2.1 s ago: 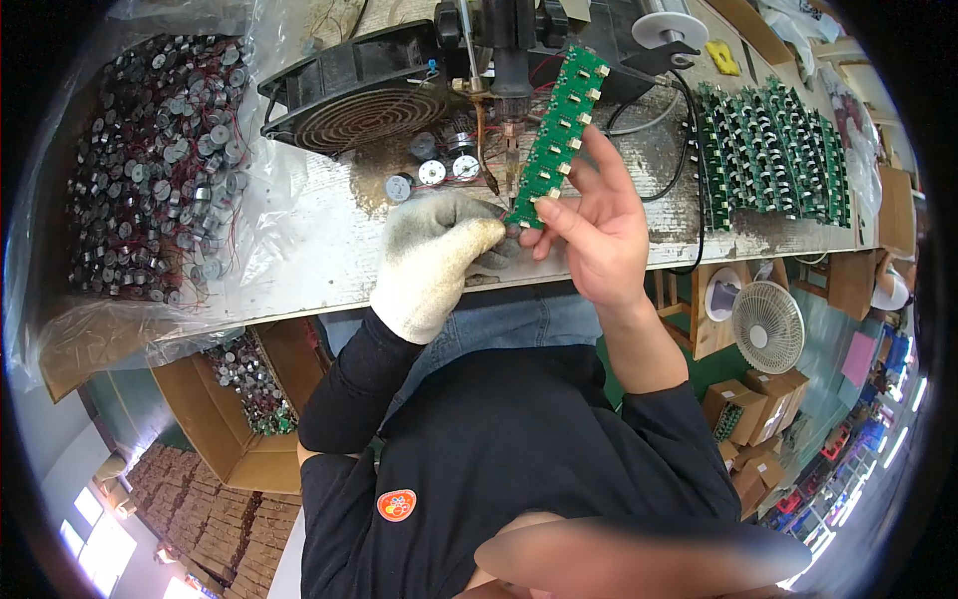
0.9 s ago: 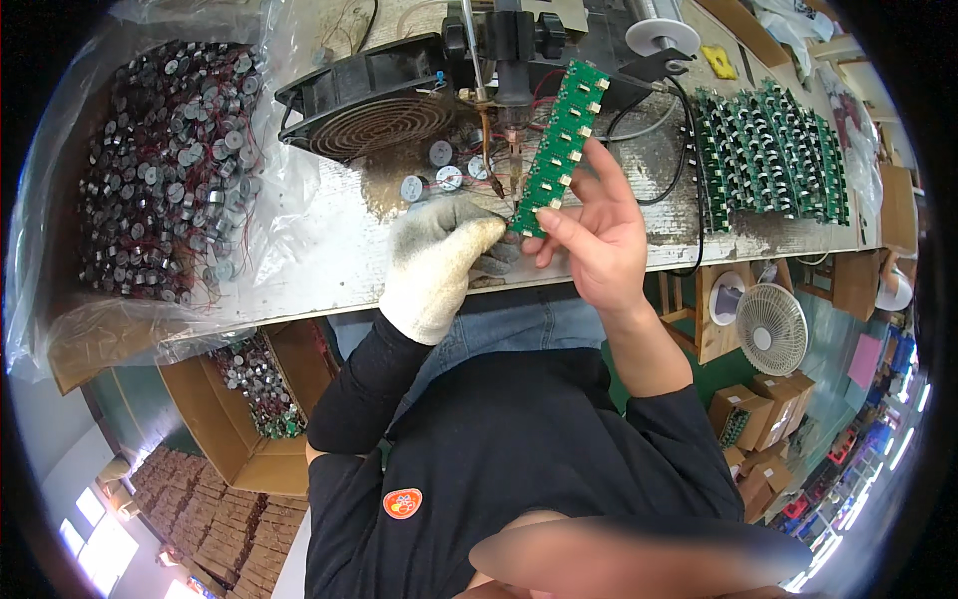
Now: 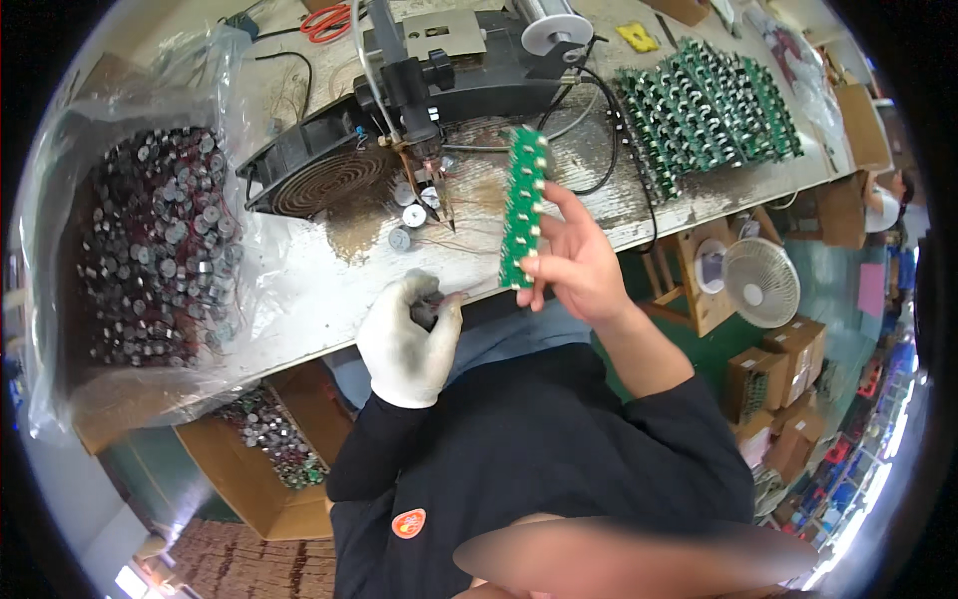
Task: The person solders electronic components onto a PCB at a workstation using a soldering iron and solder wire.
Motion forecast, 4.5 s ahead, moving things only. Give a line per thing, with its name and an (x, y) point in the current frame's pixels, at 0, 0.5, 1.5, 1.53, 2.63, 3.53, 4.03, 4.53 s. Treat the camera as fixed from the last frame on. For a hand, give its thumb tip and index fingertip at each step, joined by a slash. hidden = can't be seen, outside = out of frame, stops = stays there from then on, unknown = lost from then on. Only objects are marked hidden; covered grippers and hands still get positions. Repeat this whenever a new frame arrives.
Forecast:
green circuit board strip with wired motors: (524, 207) (479, 328) (228, 298) (226, 300) (220, 292) (230, 271) (224, 262) (201, 292)
left hand: (457, 300)/(434, 283) (502, 346)/(480, 331) (247, 293)/(244, 266) (248, 297)/(241, 270) (222, 329)/(216, 290) (214, 315)/(214, 286) (213, 305)/(207, 286) (261, 316)/(237, 281)
right hand: (527, 267)/(530, 187) (576, 288)/(566, 253) (255, 237)/(255, 259) (248, 250)/(251, 267) (223, 273)/(226, 249) (231, 272)/(240, 229) (210, 284)/(225, 241) (233, 371)/(216, 271)

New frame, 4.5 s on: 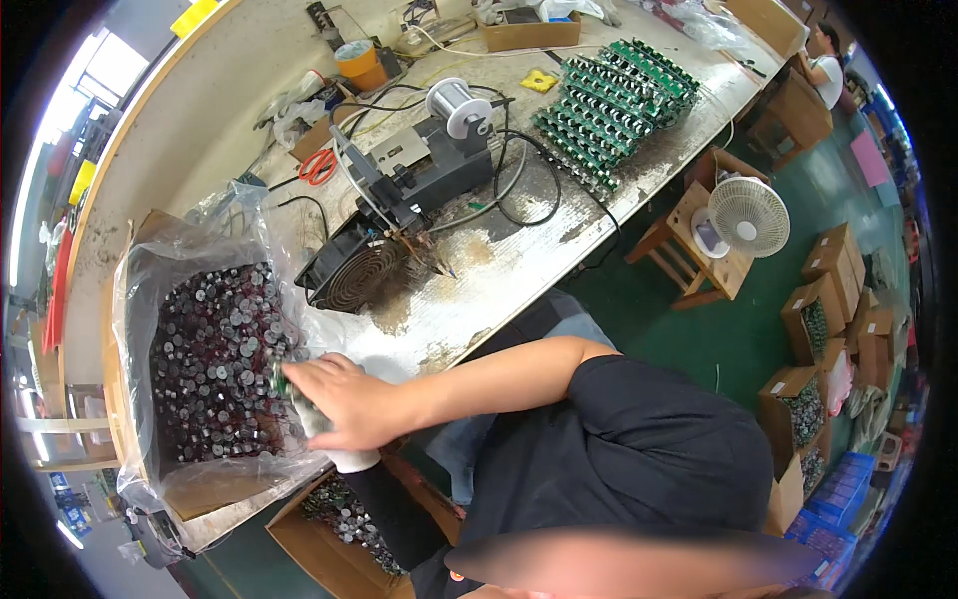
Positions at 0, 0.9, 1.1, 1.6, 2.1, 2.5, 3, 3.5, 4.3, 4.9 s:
green circuit board strip with wired motors: (280, 380) (309, 561) (316, 525) (335, 494) hidden hidden hidden hidden hidden hidden
green circuit board strip: hidden hidden hidden hidden (575, 150) (559, 211) (494, 252) (494, 252) (484, 232) (507, 291)
left hand: (332, 391)/(307, 371) (312, 555)/(313, 552) (319, 520)/(317, 520) (347, 493)/(329, 499) (319, 420)/(302, 420) (308, 361)/(303, 366) (310, 376)/(306, 379) (330, 389)/(323, 391) (431, 340)/(430, 333) (443, 325)/(450, 318)
right hand: (316, 438)/(289, 362) (594, 154)/(600, 144) (592, 150)/(596, 140) (591, 148)/(596, 141) (603, 145)/(605, 144) (613, 211)/(610, 204) (549, 244)/(547, 228) (518, 250)/(513, 224) (518, 239)/(513, 224) (508, 284)/(505, 267)

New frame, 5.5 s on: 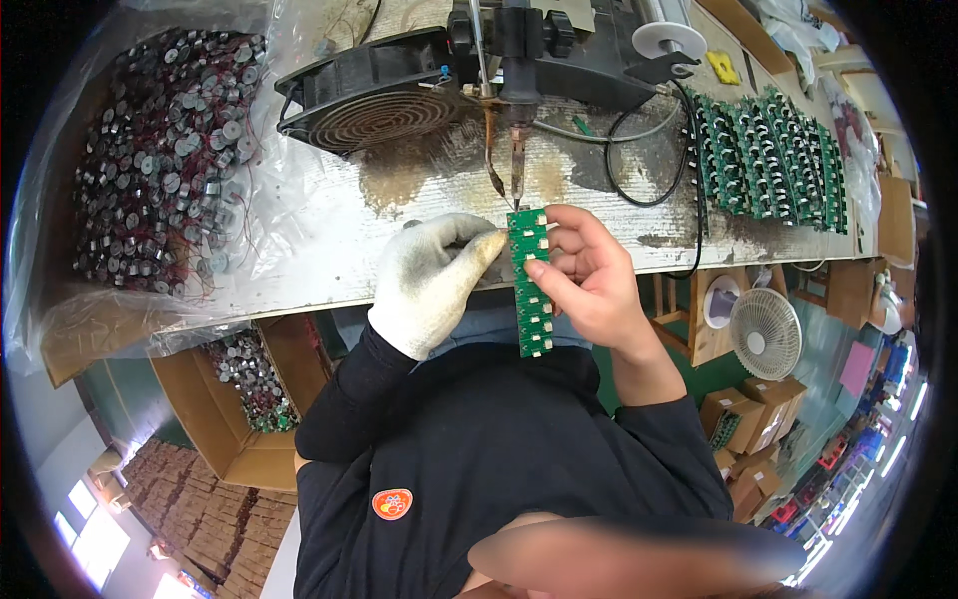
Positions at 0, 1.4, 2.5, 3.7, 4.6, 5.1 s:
green circuit board strip: (531, 282) (527, 269) (531, 271) (546, 231) stops
small round silver motor with wires: (412, 226) hidden (407, 211) (411, 192) stops
small round silver motor with wires: hidden hidden hidden hidden (274, 199) (324, 209)
left hand: (496, 242)/(499, 242) (492, 225)/(494, 234) (495, 231)/(489, 225) (255, 175)/(255, 189) (258, 210)/(247, 208) (291, 210)/(276, 200)
right hand: (534, 269)/(538, 220) (526, 265)/(540, 212) (533, 259)/(545, 209) (550, 238)/(577, 162) stops

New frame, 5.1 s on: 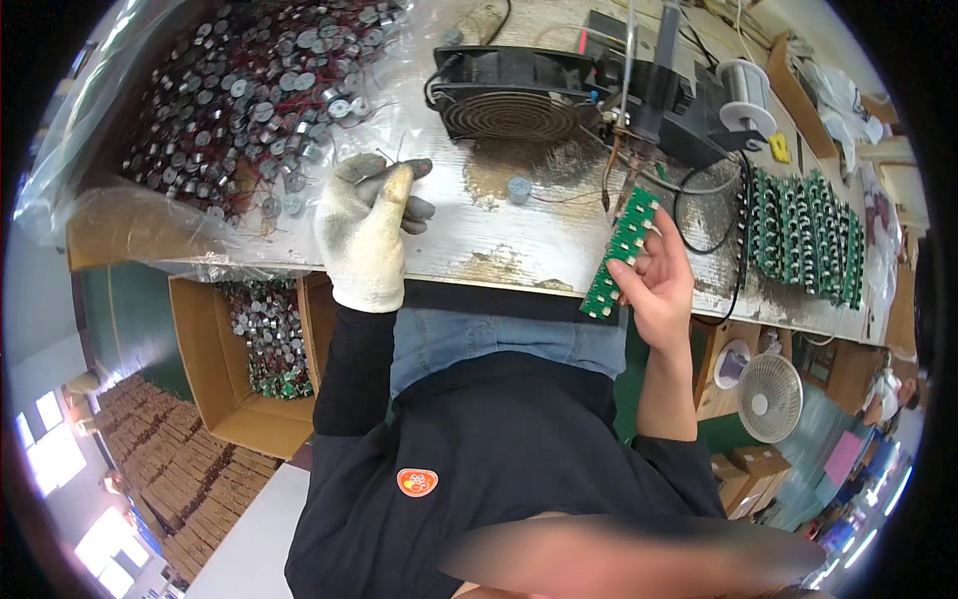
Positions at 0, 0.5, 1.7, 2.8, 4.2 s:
green circuit board strip: (621, 252) (609, 264) (598, 267) (596, 272) (625, 240)
small round silver motor with wires: (428, 180) (488, 210) hidden hidden (514, 187)
left hand: (402, 171)/(380, 159) (540, 243)/(539, 235) (571, 235)/(570, 239) (576, 240)/(569, 237) (345, 184)/(344, 175)
right hand: (616, 264)/(650, 203) (602, 282)/(640, 215) (589, 292)/(628, 216) (587, 297)/(625, 221) (619, 258)/(645, 200)

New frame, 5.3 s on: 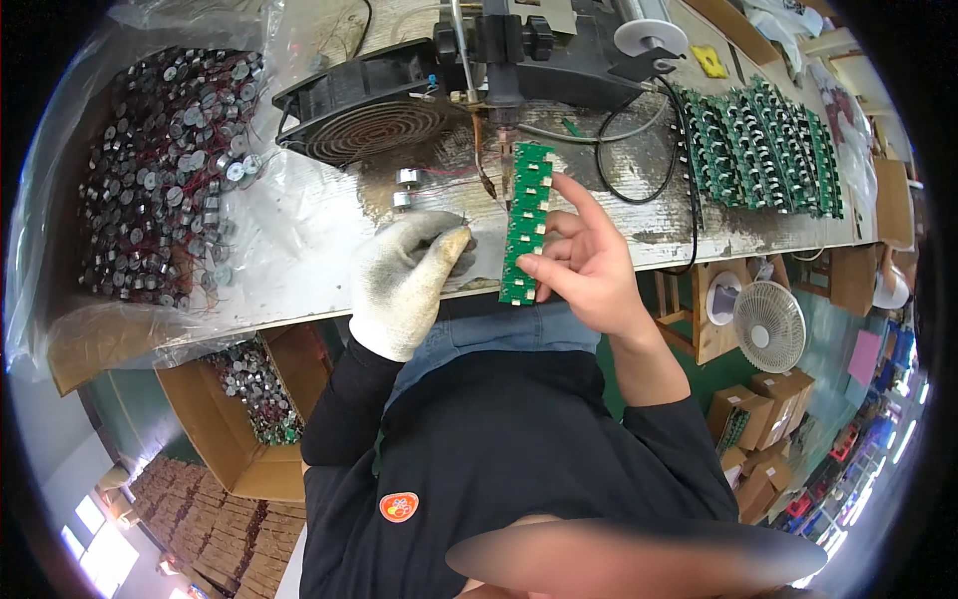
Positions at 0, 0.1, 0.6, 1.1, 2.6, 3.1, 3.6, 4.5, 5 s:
small round silver motor with wires: hidden hidden hidden hidden hidden hidden hidden (377, 247) (414, 234)
left hand: (461, 234)/(464, 232) (472, 234)/(470, 231) (484, 224)/(486, 228) (483, 224)/(483, 227) (487, 242)/(477, 237) (329, 214)/(309, 196) (274, 178)/(267, 173) (462, 250)/(458, 234) (494, 258)/(491, 248)
right hand: (528, 261)/(549, 176) (528, 269)/(546, 183) (527, 273)/(545, 185) (526, 274)/(545, 184) (524, 279)/(537, 195) (539, 243)/(561, 166) (534, 243)/(556, 166) (527, 269)/(552, 169) (531, 256)/(552, 170)

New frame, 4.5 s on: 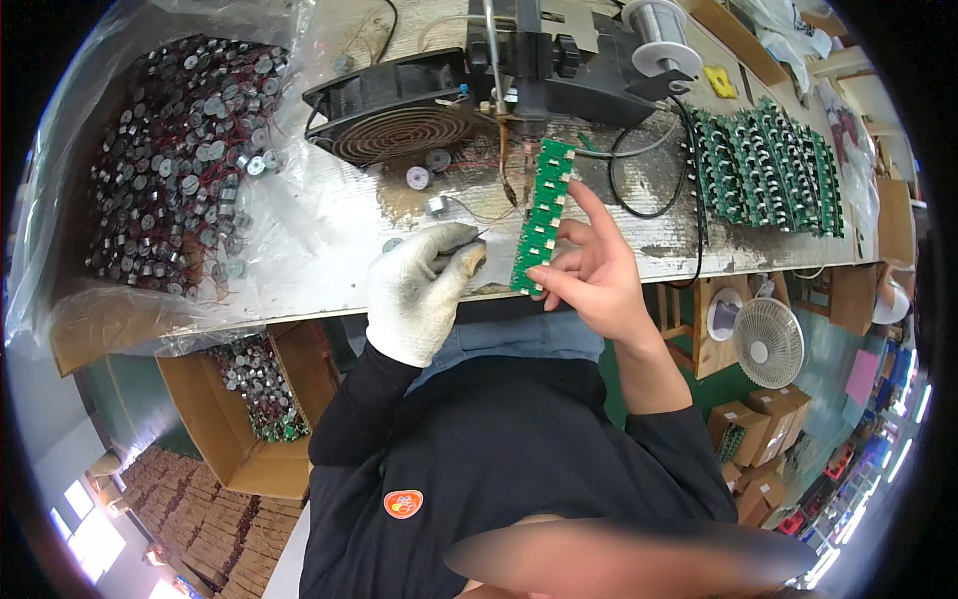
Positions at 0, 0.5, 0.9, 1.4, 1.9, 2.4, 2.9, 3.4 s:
small round silver motor with wires: (394, 247) (432, 236) (437, 235) hidden hidden hidden hidden hidden
left hand: (476, 254)/(473, 239) (508, 264)/(505, 254) (512, 268)/(506, 259) (500, 240)/(500, 246) (505, 234)/(502, 242) (499, 238)/(501, 247) (496, 231)/(499, 231) (495, 233)/(499, 238)
right hand: (539, 276)/(566, 181) (544, 263)/(567, 182) (546, 254)/(565, 181) (536, 280)/(561, 186) (540, 281)/(565, 183) (538, 285)/(564, 192) stops

